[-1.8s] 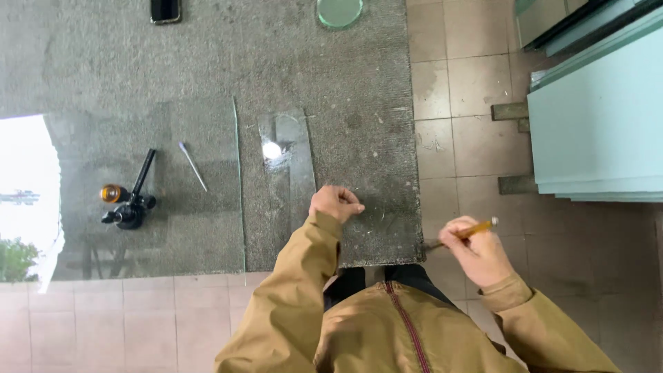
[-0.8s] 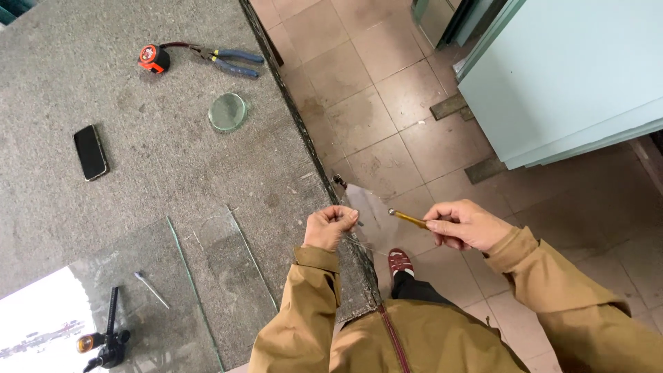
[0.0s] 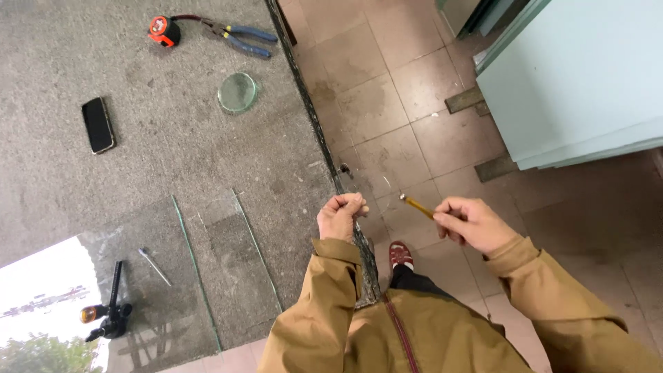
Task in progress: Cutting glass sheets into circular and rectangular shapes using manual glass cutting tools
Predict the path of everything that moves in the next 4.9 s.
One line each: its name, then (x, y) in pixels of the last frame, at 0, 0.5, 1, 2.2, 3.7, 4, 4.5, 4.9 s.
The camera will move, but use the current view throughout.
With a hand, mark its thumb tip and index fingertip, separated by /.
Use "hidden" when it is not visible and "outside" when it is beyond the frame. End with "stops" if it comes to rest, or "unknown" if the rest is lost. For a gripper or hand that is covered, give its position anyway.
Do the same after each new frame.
yellow-handled glass cutter: (427, 212) (402, 182) (440, 155) (445, 230) (235, 211) (256, 247) (271, 287) (272, 290)
clear glass disc piece: (370, 199) (372, 198) (382, 198) (299, 176) stops
clear glass strip with scored circles: (240, 257) (240, 257) (240, 257) (240, 257) (253, 272) (260, 275) (260, 281) (264, 273)
left hand: (362, 196)/(357, 198) (366, 200)/(362, 198) (380, 195)/(374, 192) (290, 189)/(273, 187) (281, 316)/(288, 327) (286, 318)/(290, 323) (285, 316)/(289, 317) (289, 310)/(293, 310)
right hand: (437, 217)/(436, 226) (413, 189)/(409, 190) (442, 161)/(441, 160) (436, 244)/(437, 246) (247, 220)/(245, 209) (246, 259)/(258, 263) (264, 300)/(268, 298) (264, 305)/(266, 304)

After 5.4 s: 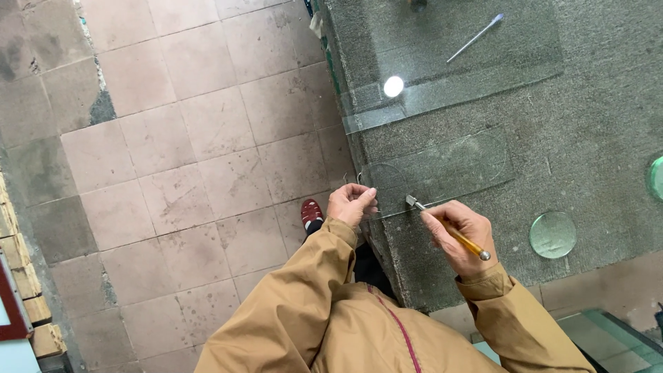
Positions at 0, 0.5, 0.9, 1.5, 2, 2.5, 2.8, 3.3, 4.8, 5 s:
yellow-handled glass cutter: (448, 227) (436, 228) (434, 231) (442, 244) (425, 188) (429, 202) (438, 206) (459, 217) (523, 342) (499, 332)
clear glass disc piece: hidden hidden hidden hidden hidden hidden (367, 193) (364, 195) (473, 260) (468, 261)
clear glass strip with scored circles: (429, 174) (429, 176) (426, 177) (421, 177) (420, 179) (418, 179) (443, 172) stops
left hand: (375, 190)/(370, 192) (375, 190)/(370, 192) (375, 190)/(369, 192) (374, 189)/(369, 192) (373, 192)/(368, 194) (374, 191)/(370, 191) (364, 194)/(361, 195) (359, 193)/(357, 192) (448, 245)/(439, 231) (454, 247)/(463, 222)
right hand: (427, 215)/(425, 211) (421, 214)/(427, 218) (419, 215)/(426, 221) (426, 232)/(434, 237) (407, 177)/(415, 178) (413, 192)/(420, 193) (450, 208)/(438, 166) (460, 210)/(447, 178) (514, 315)/(516, 314) (491, 308)/(494, 307)

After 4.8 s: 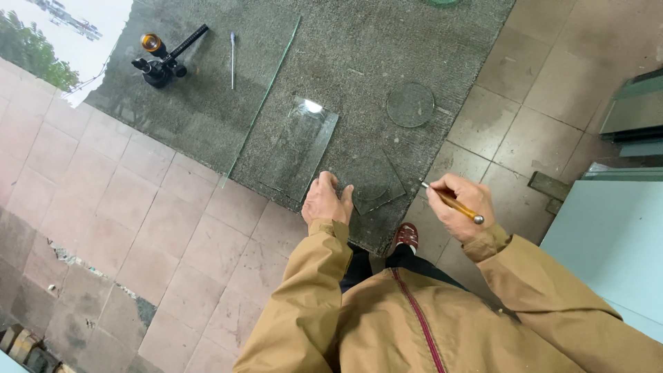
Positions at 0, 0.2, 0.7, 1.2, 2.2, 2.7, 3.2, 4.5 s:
yellow-handled glass cutter: (452, 202) (425, 213) (404, 224) (455, 233) (553, 233) (553, 217) (526, 235) (332, 128)
clear glass disc piece: (371, 183) (368, 187) (368, 187) (375, 188) (484, 160) (465, 132) (400, 113) (400, 113)
clear glass strip with scored circles: (300, 151) (300, 151) (300, 151) (300, 151) (300, 151) (300, 151) (300, 151) (308, 175)
left hand: (352, 190)/(335, 188) (360, 186)/(343, 167) (365, 184)/(348, 163) (367, 187)/(362, 183) (473, 162)/(464, 161) (448, 134)/(442, 136) (383, 128)/(365, 119) (294, 204)/(292, 209)
right hand: (427, 191)/(429, 189) (403, 203)/(407, 201) (389, 211)/(395, 213) (435, 227)/(439, 228) (555, 224)/(546, 230) (555, 227)/(549, 231) (509, 241)/(506, 250) (314, 133)/(318, 148)

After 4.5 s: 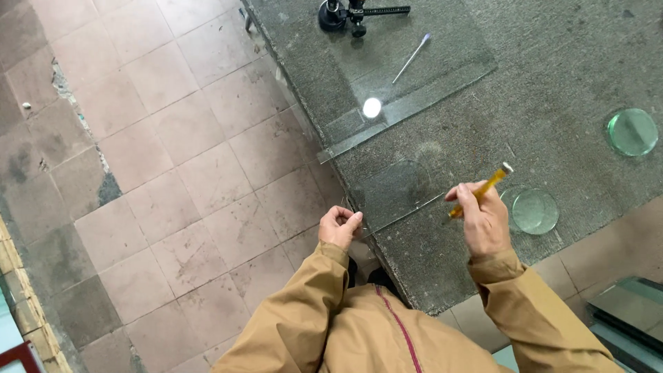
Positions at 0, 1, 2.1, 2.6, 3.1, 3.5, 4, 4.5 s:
yellow-handled glass cutter: (480, 192) (439, 222) (423, 242) (407, 197) (399, 193) (412, 201) (411, 230) (481, 245)
clear glass disc piece: hidden hidden hidden hidden hidden hidden (349, 219) (407, 227)
clear glass strip with scored circles: (388, 195) (386, 196) (387, 195) (380, 199) (377, 202) (377, 201) (392, 196) (391, 193)
left hand: (362, 213)/(355, 215) (364, 210)/(358, 213) (361, 209)/(357, 215) (360, 213)/(356, 219) (360, 212)/(356, 216) (359, 212)/(356, 216) (345, 220)/(343, 223) (393, 231)/(390, 230)
right hand: (460, 183)/(446, 195) (413, 217)/(418, 212) (403, 227)/(414, 234) (387, 188)/(395, 192) (378, 186)/(388, 188) (391, 196)/(398, 197) (421, 229)/(398, 192) (456, 228)/(451, 224)

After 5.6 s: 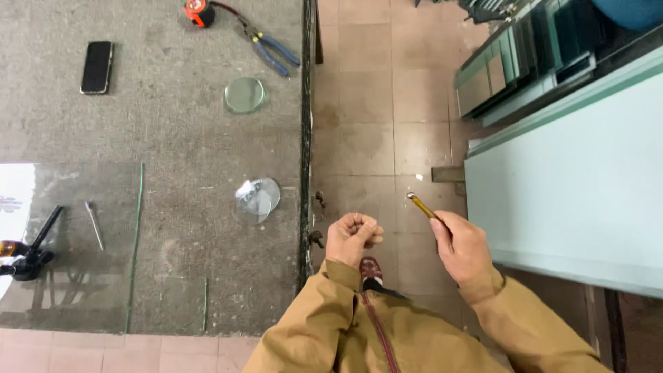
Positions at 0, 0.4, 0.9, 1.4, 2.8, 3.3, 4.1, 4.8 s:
yellow-handled glass cutter: (431, 216) (441, 200) (442, 208) (403, 242) (265, 271) (224, 266) (229, 282) (237, 283)
clear glass disc piece: (381, 210) (384, 206) (368, 197) (263, 213) (240, 218) stops
clear glass strip with scored circles: (183, 303) (183, 303) (183, 303) (183, 303) (206, 290) (214, 293) stops
left hand: (377, 221)/(375, 221) (385, 217)/(382, 219) (373, 205)/(367, 205) (267, 222)/(266, 221) (203, 298)/(184, 305) stops
right hand: (438, 220)/(435, 216) (444, 207)/(441, 201) (447, 215)/(438, 216) (411, 245)/(407, 256) (252, 281)/(256, 279) (209, 278)/(213, 274) (218, 287)/(221, 284) (223, 290)/(232, 282)

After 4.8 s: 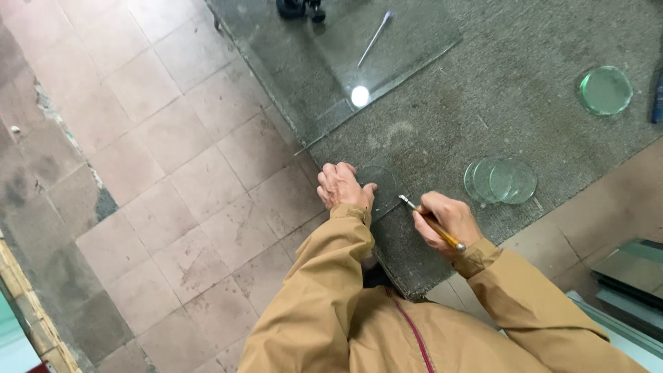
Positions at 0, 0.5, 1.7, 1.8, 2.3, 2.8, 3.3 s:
yellow-handled glass cutter: (432, 223) hidden (624, 343) (632, 347) (576, 342) (544, 227) (521, 125)
clear glass strip with scored circles: (375, 192) hidden (543, 243) (546, 243) (450, 180) (438, 169) (438, 169)
left hand: (372, 188)/(352, 175) (396, 188)/(390, 192) (581, 264)/(574, 262) (590, 264)/(584, 263) (477, 186)/(478, 188) (452, 180)/(433, 161) (426, 181)/(411, 160)
right hand: (412, 212)/(426, 216) (434, 123)/(431, 131) (621, 351)/(609, 351) (632, 356)/(619, 353) (568, 349)/(557, 361) (549, 235)/(539, 226) (529, 151)/(535, 148)

